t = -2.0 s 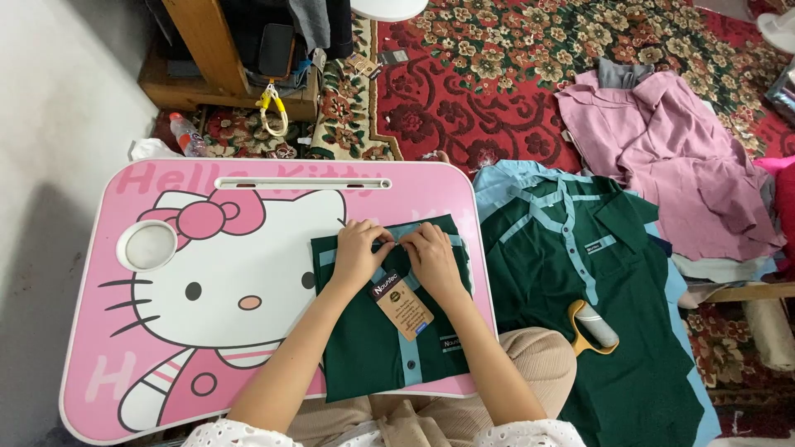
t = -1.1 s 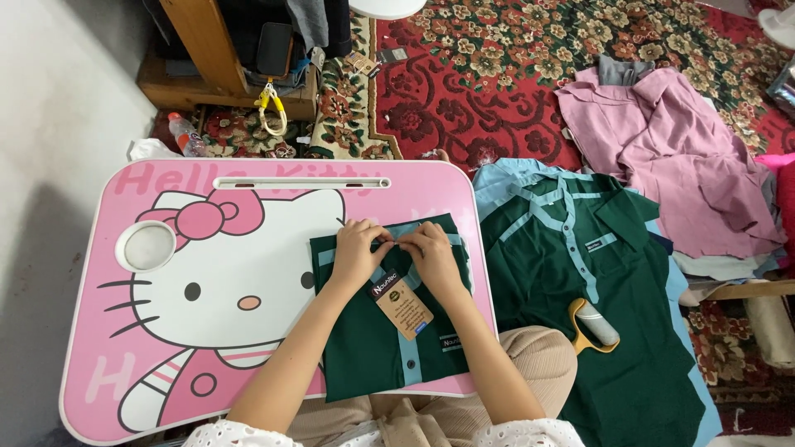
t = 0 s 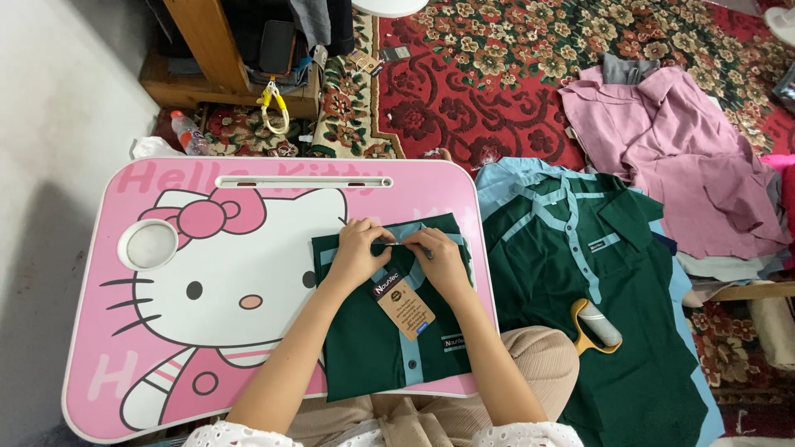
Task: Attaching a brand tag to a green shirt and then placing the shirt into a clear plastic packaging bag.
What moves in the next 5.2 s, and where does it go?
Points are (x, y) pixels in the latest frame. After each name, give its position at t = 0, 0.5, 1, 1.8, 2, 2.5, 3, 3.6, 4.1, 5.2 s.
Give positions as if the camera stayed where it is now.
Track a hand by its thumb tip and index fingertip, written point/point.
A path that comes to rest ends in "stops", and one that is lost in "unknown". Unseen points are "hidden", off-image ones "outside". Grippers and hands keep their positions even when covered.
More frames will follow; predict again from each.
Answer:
left hand: (392, 252)/(392, 244) (389, 251)/(388, 245) (389, 246)/(386, 246) (384, 245)/(381, 246) (384, 243)/(380, 245) (385, 241)/(380, 243) (386, 241)/(379, 243) (386, 243)/(380, 243) (386, 240)/(380, 242) (382, 235)/(379, 238)
right hand: (410, 243)/(404, 245) (407, 242)/(400, 242) (415, 241)/(412, 242) (407, 243)/(405, 244) (415, 241)/(413, 241) (415, 250)/(409, 246) (409, 246)/(410, 244) (412, 246)/(417, 248) (407, 246)/(411, 245) (419, 242)/(425, 243)

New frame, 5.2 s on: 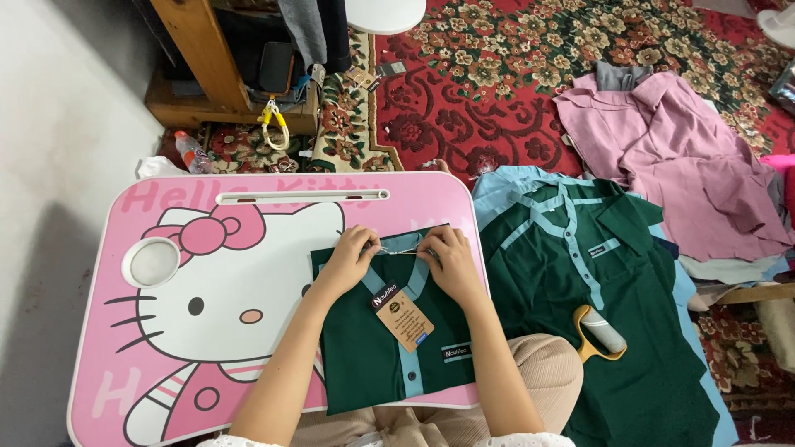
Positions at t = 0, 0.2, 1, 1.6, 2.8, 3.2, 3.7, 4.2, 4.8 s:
brown cardboard brand tag with white string: (401, 318) (401, 318) (401, 318) (405, 308) (394, 279) stops
right hand: (416, 253)/(422, 254) (427, 253)/(431, 253) (428, 248)/(420, 260) (390, 285)/(413, 275) (397, 235)/(390, 238) (401, 241)/(396, 240) (405, 243)/(397, 245) stops

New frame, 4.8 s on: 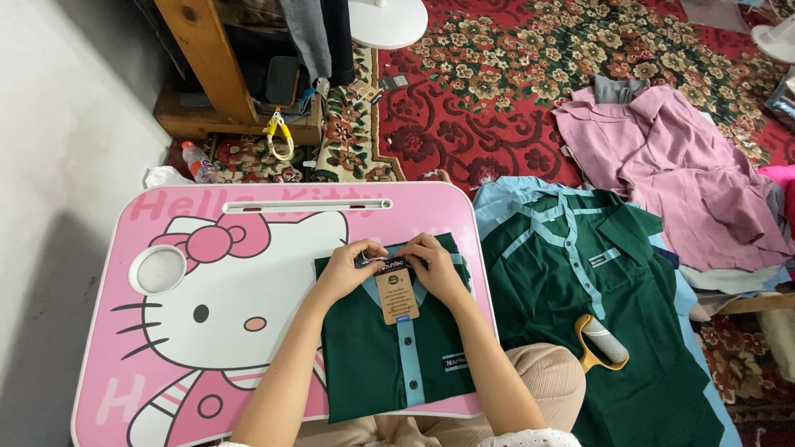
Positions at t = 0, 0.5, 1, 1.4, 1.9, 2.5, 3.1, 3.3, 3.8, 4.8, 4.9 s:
left hand: (383, 267)/(386, 255) (385, 267)/(387, 258) (382, 264)/(389, 255) (379, 265)/(386, 258) (389, 262)/(391, 256) (376, 253)/(380, 255) (364, 265)/(365, 264) (352, 265)/(355, 262) (366, 274)/(370, 249) (365, 270)/(365, 268) (365, 268)/(365, 268)
right hand: (407, 255)/(399, 256) (405, 257)/(397, 257) (408, 253)/(400, 254) (418, 257)/(415, 256) (408, 262)/(406, 260) (412, 270)/(415, 265) (422, 275)/(427, 273) (427, 274)/(431, 272) (425, 274)/(427, 271) (441, 263)/(432, 259) (438, 263)/(435, 262)

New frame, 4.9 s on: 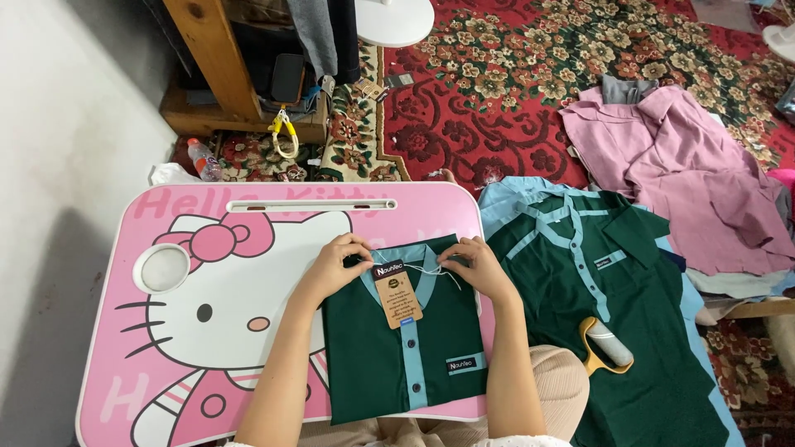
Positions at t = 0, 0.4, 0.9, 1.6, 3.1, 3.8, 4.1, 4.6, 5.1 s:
right hand: (443, 262)/(440, 261) (450, 266)/(449, 262) (434, 271)/(437, 269) (445, 275)/(449, 275) (447, 287)/(455, 282) (457, 289)/(462, 289) (453, 274)/(457, 272) (425, 268)/(428, 268) (437, 274)/(438, 273)

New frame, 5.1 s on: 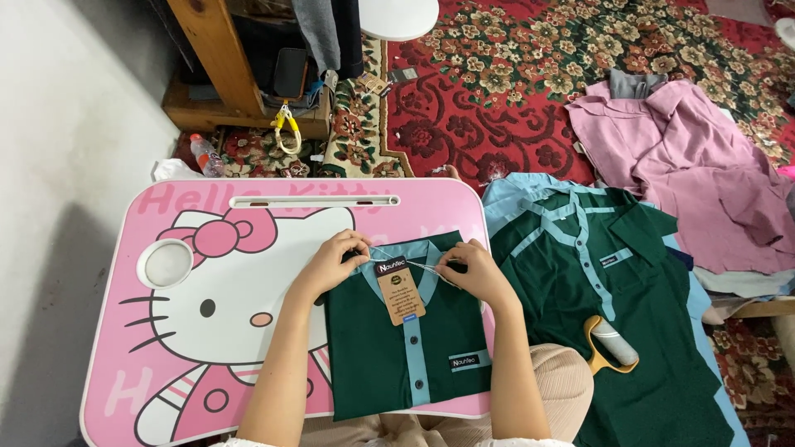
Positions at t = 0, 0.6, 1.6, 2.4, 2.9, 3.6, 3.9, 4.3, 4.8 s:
left hand: (368, 260)/(366, 264) (361, 261)/(368, 239) (383, 255)/(388, 254) (391, 253)/(391, 258) (392, 252)/(395, 255) (393, 252)/(392, 254) (397, 253)/(391, 256) (396, 255)/(391, 261) (395, 254)/(397, 256)
right hand: (440, 269)/(441, 269) (442, 267)/(442, 258) (399, 280)/(405, 254) (405, 280)/(415, 261) (405, 279)/(415, 259) (404, 279)/(411, 257) stops

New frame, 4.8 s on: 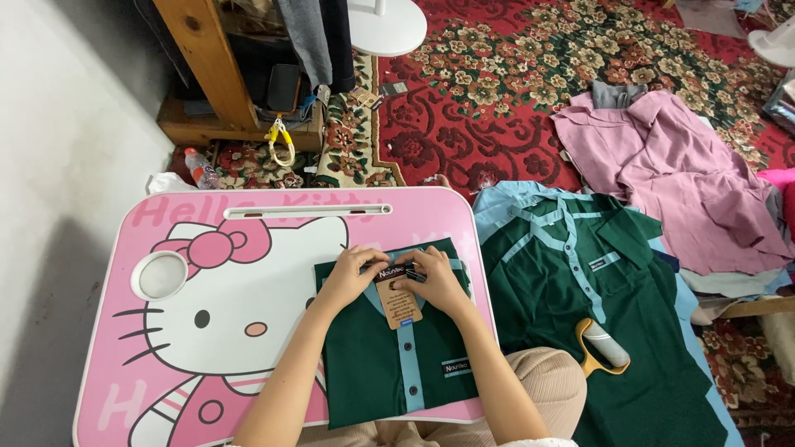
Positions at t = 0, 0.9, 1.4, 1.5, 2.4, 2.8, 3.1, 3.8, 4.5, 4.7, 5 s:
right hand: (393, 287)/(399, 263) (411, 254)/(408, 260) (406, 263)/(404, 262) stops

